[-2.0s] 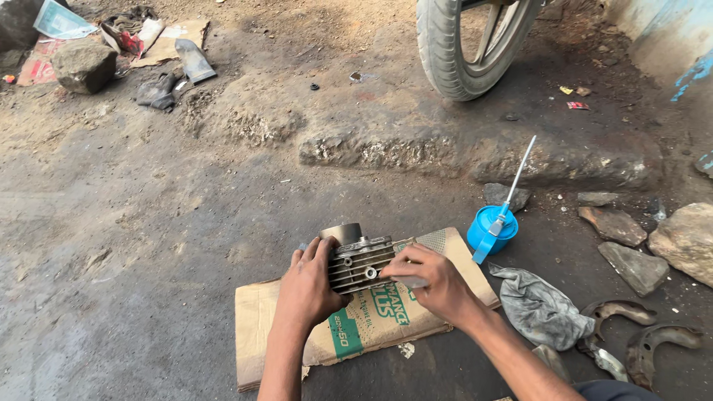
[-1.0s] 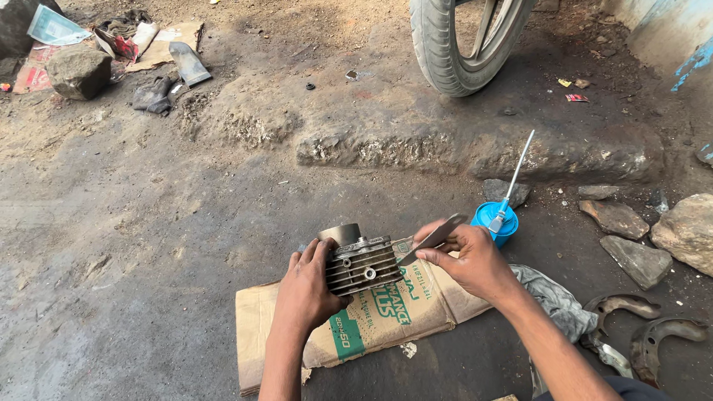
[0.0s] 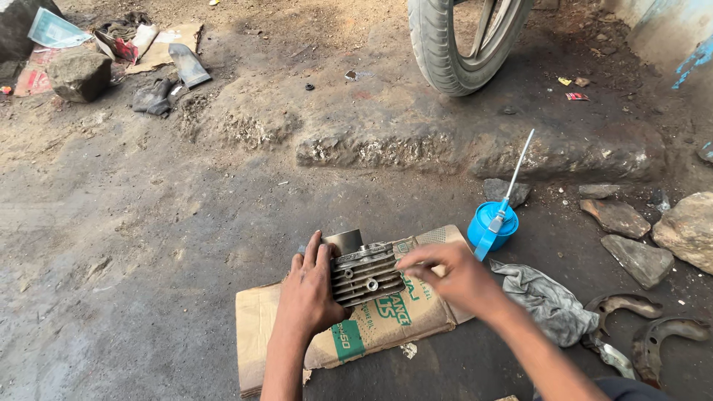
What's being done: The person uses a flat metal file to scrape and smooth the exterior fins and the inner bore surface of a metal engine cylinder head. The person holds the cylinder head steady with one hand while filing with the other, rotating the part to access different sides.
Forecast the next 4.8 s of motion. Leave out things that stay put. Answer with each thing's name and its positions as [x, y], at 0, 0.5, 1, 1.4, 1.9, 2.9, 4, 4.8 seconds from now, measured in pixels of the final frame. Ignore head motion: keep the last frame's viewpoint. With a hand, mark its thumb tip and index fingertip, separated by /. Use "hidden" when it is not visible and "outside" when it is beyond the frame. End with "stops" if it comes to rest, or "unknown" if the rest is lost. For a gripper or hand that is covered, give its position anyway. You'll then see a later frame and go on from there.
finned metal engine cylinder: [361, 270] [361, 270] [364, 271] [373, 286] [360, 274] [354, 268] stops
flat metal file: [419, 265] [404, 262] [420, 246] [423, 241] [413, 254] [380, 299] [378, 301] [393, 282]
left hand: [339, 308]/[332, 248] [348, 309]/[334, 250] [351, 313]/[338, 249] [348, 340]/[346, 269] [341, 311]/[336, 250] stops
right hand: [406, 275]/[398, 266] [396, 274]/[390, 265] [414, 245]/[404, 240] [423, 233]/[412, 222] [411, 260]/[403, 247] [383, 306]/[372, 289] [379, 289]/[364, 292] [402, 281]/[381, 269]

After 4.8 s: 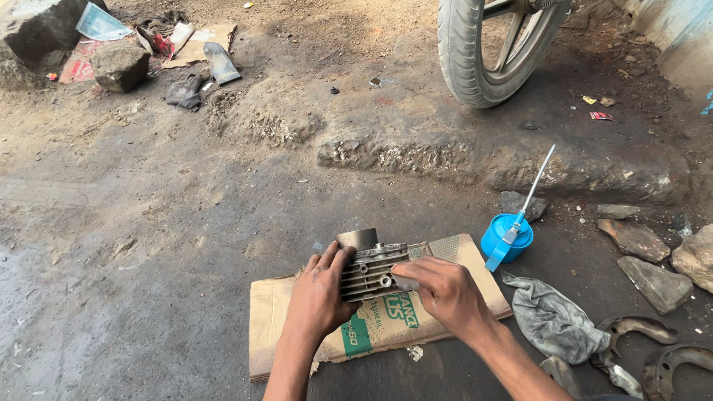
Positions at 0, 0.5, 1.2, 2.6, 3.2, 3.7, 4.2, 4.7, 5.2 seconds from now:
finned metal engine cylinder: [370, 267] [369, 269] [370, 265] [372, 275] [370, 256] [391, 271] [389, 274] [376, 264] [365, 265]
flat metal file: [408, 282] [400, 258] [415, 246] [427, 249] [463, 250] [451, 312] [444, 325] [441, 228] [407, 260]
left hand: [352, 305]/[349, 245] [353, 306]/[348, 245] [349, 301]/[343, 244] [355, 313]/[335, 240] [371, 291]/[334, 256] [381, 306]/[354, 255] [378, 309]/[357, 259] [371, 296]/[344, 250] [359, 294]/[334, 238]
right hand: [416, 282]/[397, 268] [396, 266]/[387, 257] [407, 262]/[407, 259] [422, 252]/[421, 249] [450, 246]/[465, 244] [437, 259]/[431, 270] [440, 266]/[427, 273] [431, 231]/[419, 232] [402, 269]/[401, 259]

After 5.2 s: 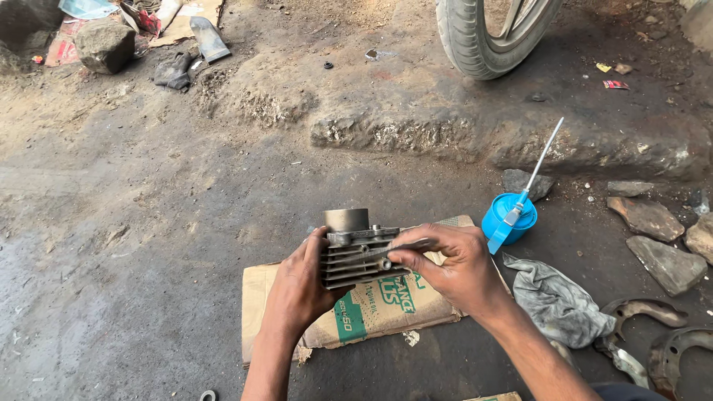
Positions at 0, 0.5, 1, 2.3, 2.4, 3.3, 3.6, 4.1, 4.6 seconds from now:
flat metal file: [399, 248] [412, 267] [370, 282] [381, 281] [375, 283] [403, 261] [408, 257] [392, 271] [407, 261]
left hand: [353, 281]/[325, 225] [350, 283]/[325, 229] [349, 284]/[326, 239] [350, 286]/[327, 238] [348, 286]/[325, 243] [347, 285]/[327, 243] stops
right hand: [394, 258]/[392, 247] [405, 279]/[402, 267] [404, 296]/[374, 277] [403, 292]/[383, 284] [405, 296]/[379, 288] [401, 266]/[391, 257] [415, 262]/[405, 255] [406, 280]/[387, 265] [412, 276]/[401, 266]

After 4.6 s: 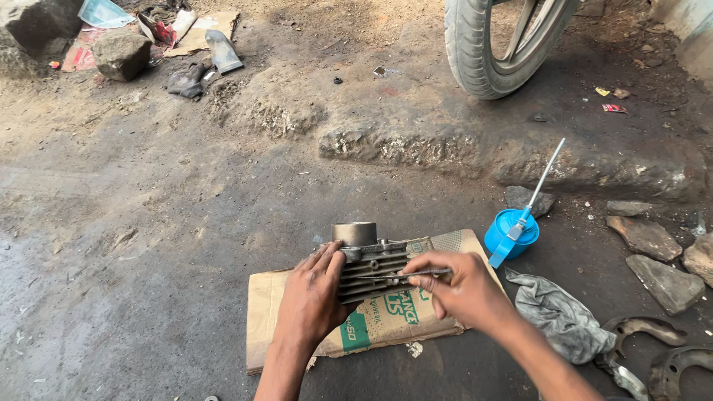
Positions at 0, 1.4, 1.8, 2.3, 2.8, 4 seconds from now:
flat metal file: [414, 274] [385, 295] [387, 293] [414, 280] [404, 277] [402, 291]
right hand: [419, 289]/[408, 280] [411, 311]/[385, 292] [404, 306]/[386, 291] [413, 286]/[400, 276] [431, 286]/[410, 272] [425, 300]/[405, 281]

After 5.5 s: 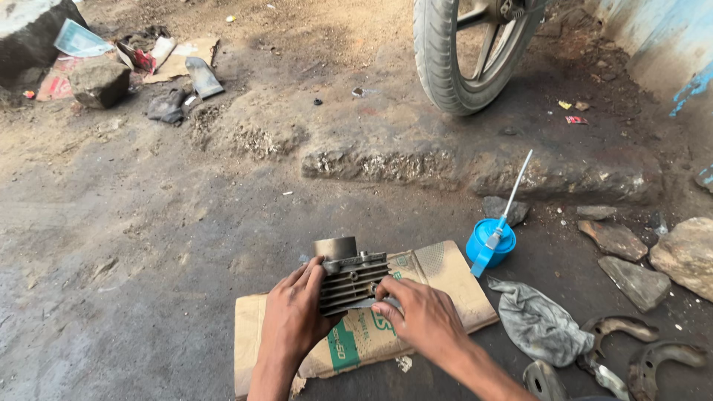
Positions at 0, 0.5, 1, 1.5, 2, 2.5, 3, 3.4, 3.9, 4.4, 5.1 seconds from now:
finned metal engine cylinder: [350, 277] [350, 277] [347, 276] [347, 274] [354, 278] [364, 286] [369, 286] [367, 293] [359, 281] [359, 291] [353, 280]
flat metal file: [389, 299] [378, 305] [371, 304] [403, 293] [392, 295] [408, 314] [412, 305] [418, 315] [409, 302] [405, 321] [410, 307]
left hand: [339, 309]/[323, 269] [329, 312]/[323, 269] [333, 312]/[320, 270] [335, 310]/[321, 266] [342, 309]/[336, 269] [364, 320]/[380, 292] [358, 325]/[348, 270] [356, 336]/[374, 276] [352, 319]/[345, 255] [344, 327]/[376, 281] [337, 318]/[337, 255]
right hand: [373, 308]/[386, 296] [372, 310]/[383, 302] [369, 309]/[381, 300] [406, 294]/[413, 290] [393, 300]/[411, 298] [408, 315]/[422, 307] [407, 337]/[404, 326] [419, 326]/[416, 313] [399, 308]/[404, 296] [409, 325]/[409, 321] [413, 313]/[422, 303]

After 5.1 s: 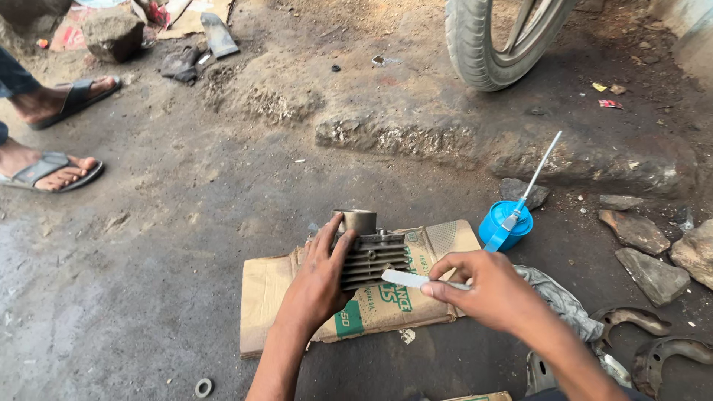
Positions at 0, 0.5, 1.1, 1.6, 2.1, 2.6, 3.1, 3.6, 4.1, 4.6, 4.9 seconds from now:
finned metal engine cylinder: [367, 253] [367, 253] [373, 259] [368, 251] [352, 242] [359, 244] [353, 250] stops
flat metal file: [423, 283] [421, 286] [422, 291] [408, 290] [419, 265] [432, 239] [415, 249] [418, 265] [436, 262] [432, 250] [436, 230]
left hand: [349, 289]/[352, 227] [350, 293]/[359, 229] [354, 299]/[375, 240] [352, 289]/[352, 227] [347, 271]/[326, 223] [366, 281]/[361, 236] [369, 286]/[365, 237] stops
right hand: [426, 289]/[436, 279] [422, 292]/[433, 288] [422, 293]/[425, 288] [405, 297]/[407, 276] [429, 279]/[426, 262] [454, 230]/[460, 228] [428, 244]/[443, 244] [401, 262]/[403, 259] [413, 252]/[416, 250] [411, 250]/[411, 256] [413, 249]/[420, 256]

